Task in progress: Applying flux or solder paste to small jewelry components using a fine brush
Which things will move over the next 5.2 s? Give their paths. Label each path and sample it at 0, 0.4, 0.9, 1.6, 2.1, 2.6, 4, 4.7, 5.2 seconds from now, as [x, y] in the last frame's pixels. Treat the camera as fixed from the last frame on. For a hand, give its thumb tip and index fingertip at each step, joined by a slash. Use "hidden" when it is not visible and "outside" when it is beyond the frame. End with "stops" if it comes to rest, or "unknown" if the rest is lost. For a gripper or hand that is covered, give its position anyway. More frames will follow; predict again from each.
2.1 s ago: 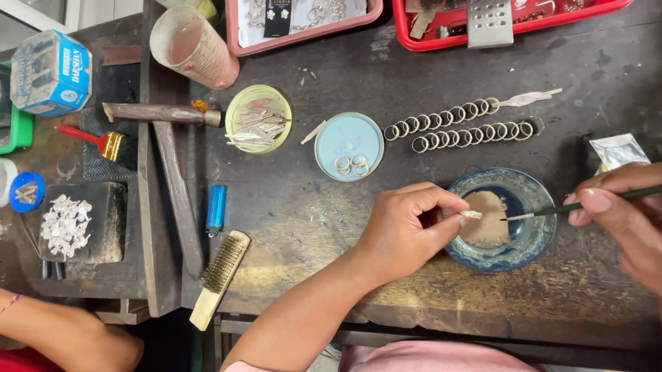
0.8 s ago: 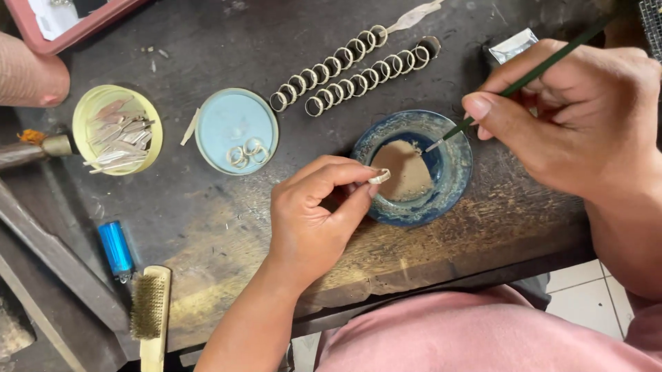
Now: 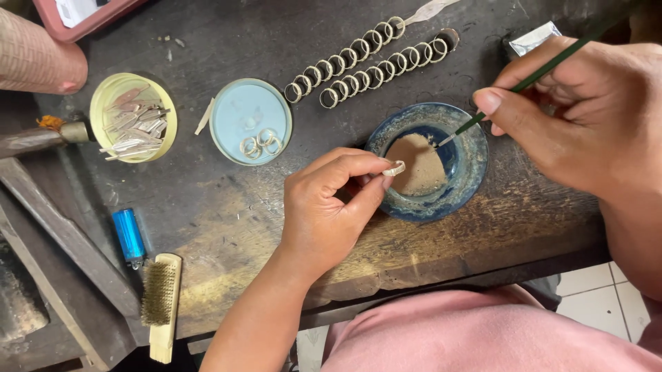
fine green paintbrush: [533, 79] [549, 159] [539, 176] [536, 173] [534, 69] [524, 76] [510, 170] stops
left hand: [390, 175]/[391, 168] [389, 175]/[393, 168] [394, 178]/[392, 177] [394, 178]/[392, 176] [392, 176]/[394, 169] [391, 172]/[394, 167] [385, 176]/[384, 180] stops
right hand: [476, 86]/[496, 95] [509, 163]/[521, 142] [502, 181]/[515, 154] [497, 172]/[512, 152] [478, 74]/[493, 87] [469, 88]/[486, 96] [475, 173]/[481, 156] [468, 173]/[476, 157] [475, 169]/[485, 153]

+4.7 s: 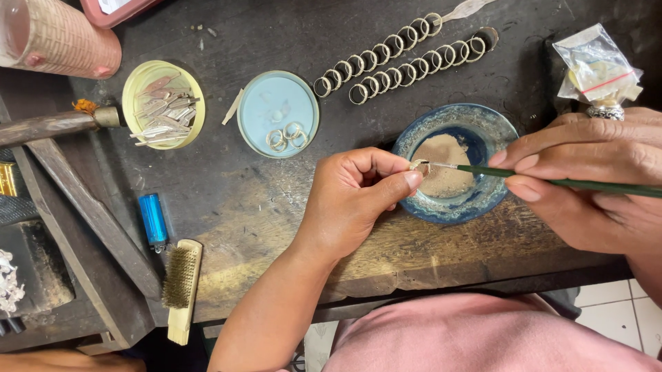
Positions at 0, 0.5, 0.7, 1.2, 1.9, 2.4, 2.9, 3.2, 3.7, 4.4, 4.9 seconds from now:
fine green paintbrush: [559, 182] [558, 179] [559, 179] [561, 182] [601, 154] [601, 156] [591, 168] [589, 168] [583, 168] [577, 172] [573, 167]
left hand: [419, 175]/[417, 179] [418, 174]/[416, 181] [419, 175]/[415, 182] [420, 177]/[419, 181] [417, 176]/[421, 171] stops
right hand: [512, 177]/[523, 161] [521, 174]/[534, 158] [526, 172]/[539, 159] [516, 177]/[522, 167] [551, 152]/[546, 152] [582, 154]/[589, 142] [565, 168]/[558, 164] [552, 168]/[551, 164] [544, 168]/[553, 161] [537, 173]/[544, 164] [548, 163]/[541, 166]

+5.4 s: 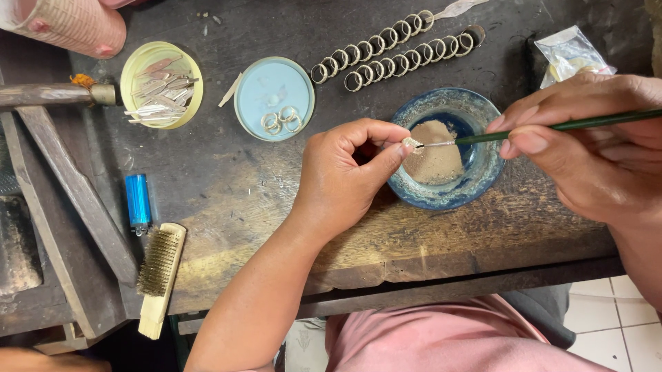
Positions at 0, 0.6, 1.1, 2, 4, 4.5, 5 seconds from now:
small silver ring: [413, 146] [414, 147] [414, 147] [413, 148] [419, 161] [417, 157] [412, 149]
fine green paintbrush: [548, 127] [548, 126] [547, 129] [586, 97] hidden [635, 205] outside
left hand: [407, 147]/[410, 140] [407, 147]/[410, 140] [408, 148]/[411, 141] [407, 148]/[409, 144] [413, 162]/[416, 155] [415, 156]/[414, 152] [409, 150]/[409, 143]
right hand: [522, 128]/[522, 122] [527, 122]/[524, 124] [524, 127]/[524, 125] [540, 101]/[541, 106] unknown

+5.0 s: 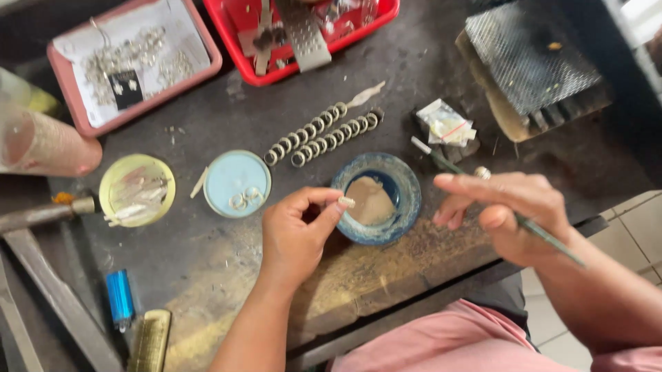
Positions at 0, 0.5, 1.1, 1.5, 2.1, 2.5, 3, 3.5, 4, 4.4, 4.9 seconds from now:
small silver ring: [346, 202] [343, 225] [343, 228] [340, 227] [338, 229] [336, 228] [337, 184] stops
fine green paintbrush: [496, 203] [470, 174] [432, 148] [475, 157] [529, 168] [444, 128] [411, 121] [416, 121] [417, 121] [420, 150] [412, 173]
left hand: [344, 203]/[343, 198] [340, 227]/[337, 220] [341, 230]/[337, 222] [338, 229]/[334, 221] [336, 230]/[333, 222] [334, 226]/[331, 215] [338, 188]/[333, 187] [337, 191]/[334, 188] [335, 190]/[335, 189] [335, 192]/[335, 194] [334, 196]/[336, 192]
right hand: [492, 222]/[443, 178] [444, 185]/[420, 174] [401, 180]/[404, 179] unknown

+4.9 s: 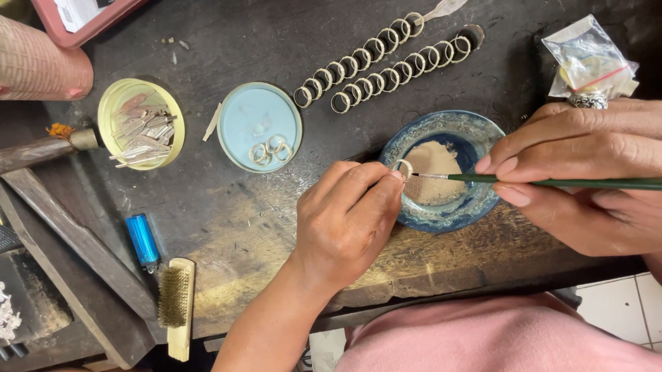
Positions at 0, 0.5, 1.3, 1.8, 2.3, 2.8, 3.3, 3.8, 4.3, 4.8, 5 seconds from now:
right hand: [495, 184]/[500, 167] [483, 184]/[486, 166] [488, 188]/[491, 171] [487, 187]/[489, 170] [489, 185]/[493, 165] [490, 187]/[493, 168] [488, 187]/[491, 169] [488, 187]/[491, 170] [487, 189]/[485, 172] [486, 191]/[490, 172] [491, 190]/[495, 174]

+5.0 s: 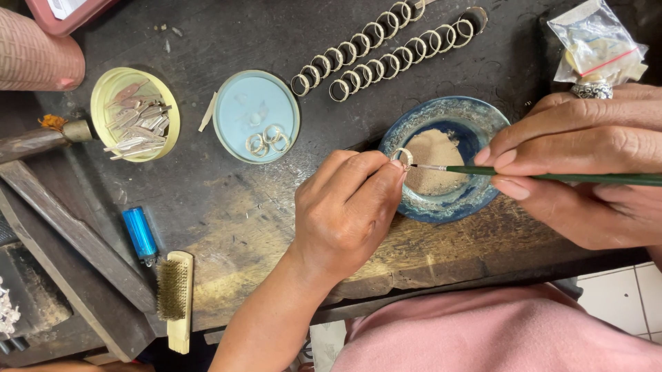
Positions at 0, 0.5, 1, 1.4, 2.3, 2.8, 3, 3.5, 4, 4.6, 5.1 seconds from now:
fine green paintbrush: [548, 176] [552, 170] [552, 170] [550, 170] [550, 170] [559, 165] [572, 158] [616, 101] [588, 93] [593, 119] [571, 134]
right hand: [493, 177]/[497, 159] [492, 173]/[495, 150] [492, 173]/[494, 151] [491, 171]/[494, 154] [489, 172]/[493, 151] [500, 169]/[506, 146] [505, 157]/[515, 140] [529, 115]/[532, 113] [540, 104]/[544, 96] [554, 128]/[560, 115] [519, 147]/[513, 132]

